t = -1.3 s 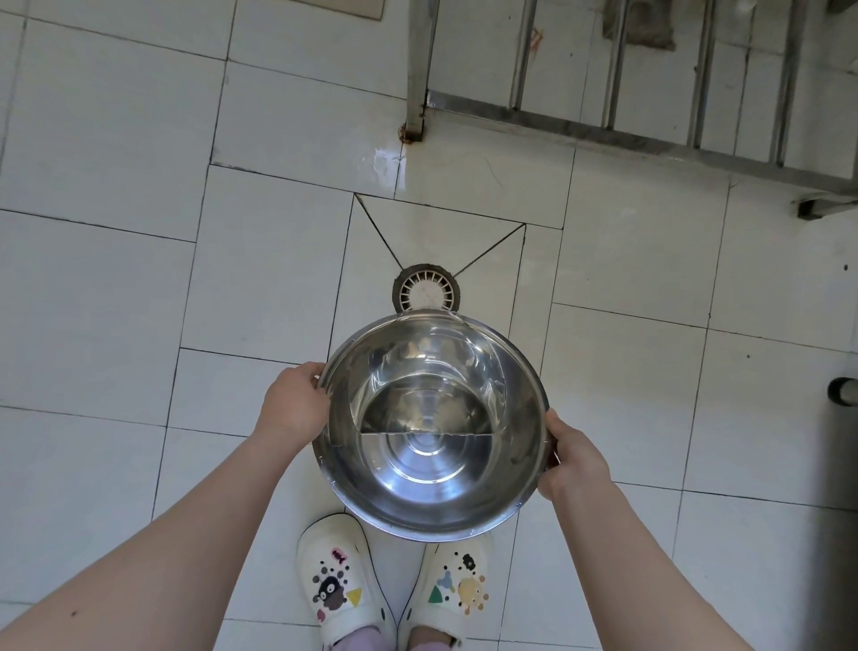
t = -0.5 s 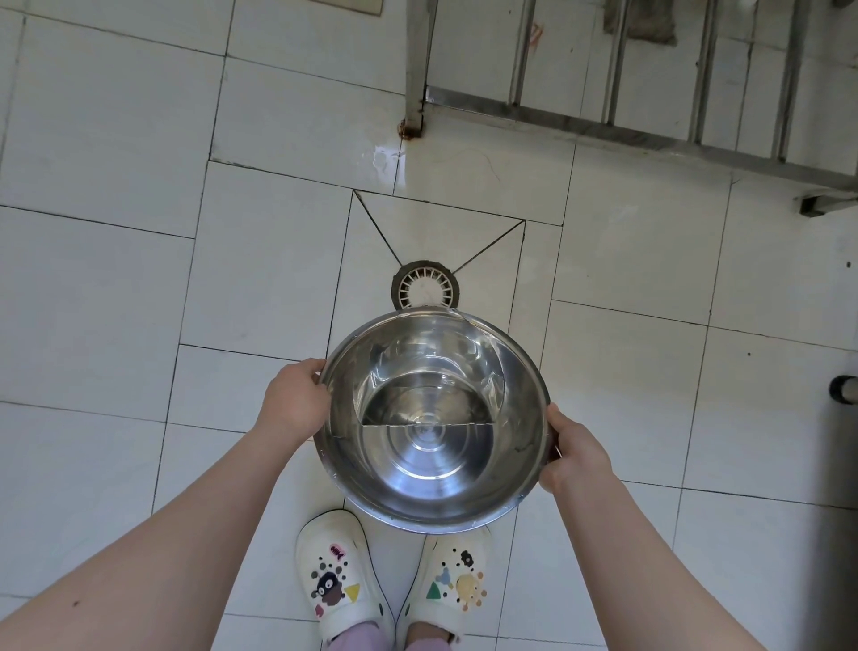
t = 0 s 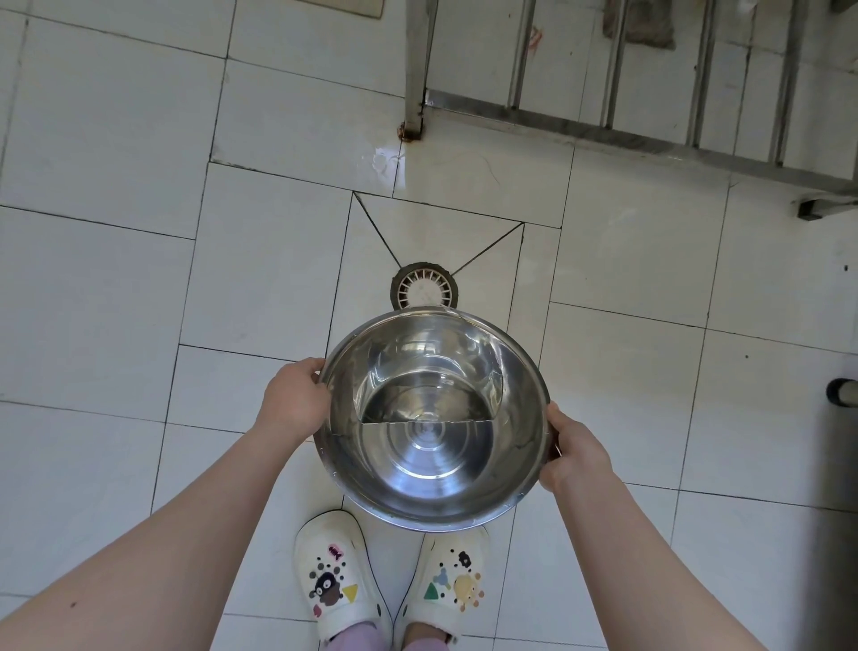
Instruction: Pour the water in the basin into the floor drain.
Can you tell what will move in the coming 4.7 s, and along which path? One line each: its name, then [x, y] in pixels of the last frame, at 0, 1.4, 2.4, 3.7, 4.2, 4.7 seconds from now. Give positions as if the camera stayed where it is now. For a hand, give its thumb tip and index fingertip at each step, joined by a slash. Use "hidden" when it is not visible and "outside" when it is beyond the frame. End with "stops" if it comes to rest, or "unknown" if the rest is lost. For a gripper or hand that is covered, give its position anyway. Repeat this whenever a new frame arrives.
round stainless steel basin: [432, 419] [436, 410] [438, 402] [442, 372] [455, 347] [469, 318]
left hand: [317, 381]/[332, 362] [319, 378]/[334, 364] [324, 378]/[338, 364] [340, 385]/[352, 379] [357, 375]/[365, 375] [383, 385]/[394, 384]
right hand: [534, 401]/[531, 408] [535, 397]/[530, 401] [534, 387]/[537, 391] [533, 348]/[537, 350] [536, 300]/[541, 294] [509, 246]/[523, 232]

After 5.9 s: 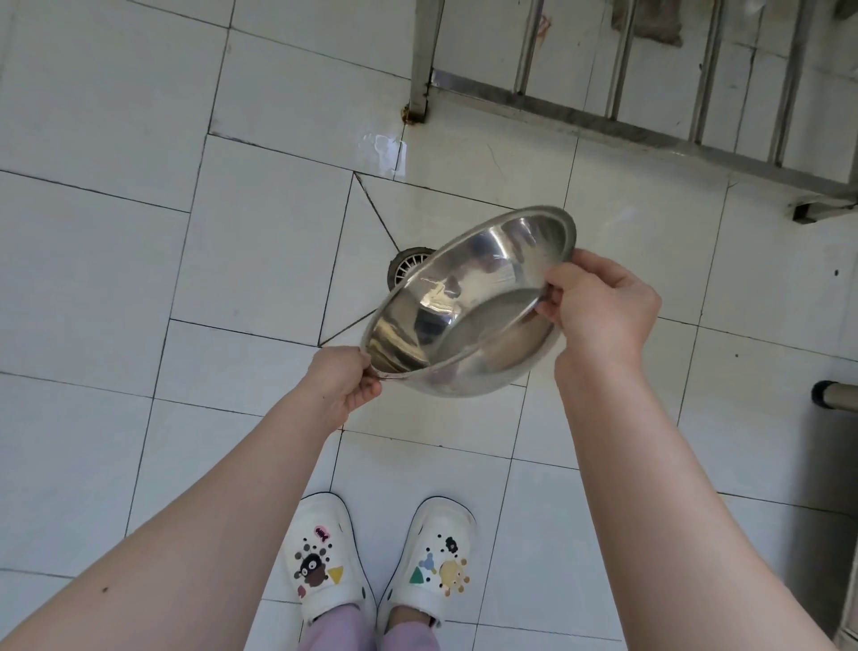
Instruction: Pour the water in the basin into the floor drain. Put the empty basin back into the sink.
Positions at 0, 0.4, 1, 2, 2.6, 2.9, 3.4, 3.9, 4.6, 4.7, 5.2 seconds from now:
round stainless steel basin: [468, 303] [466, 317] [550, 258] hidden hidden hidden hidden hidden hidden hidden hidden
left hand: [364, 364]/[381, 363] [351, 357]/[360, 340] [346, 306]/[337, 279] unknown
right hand: [550, 276]/[560, 250] [561, 385]/[570, 359] [656, 414]/[674, 393] unknown

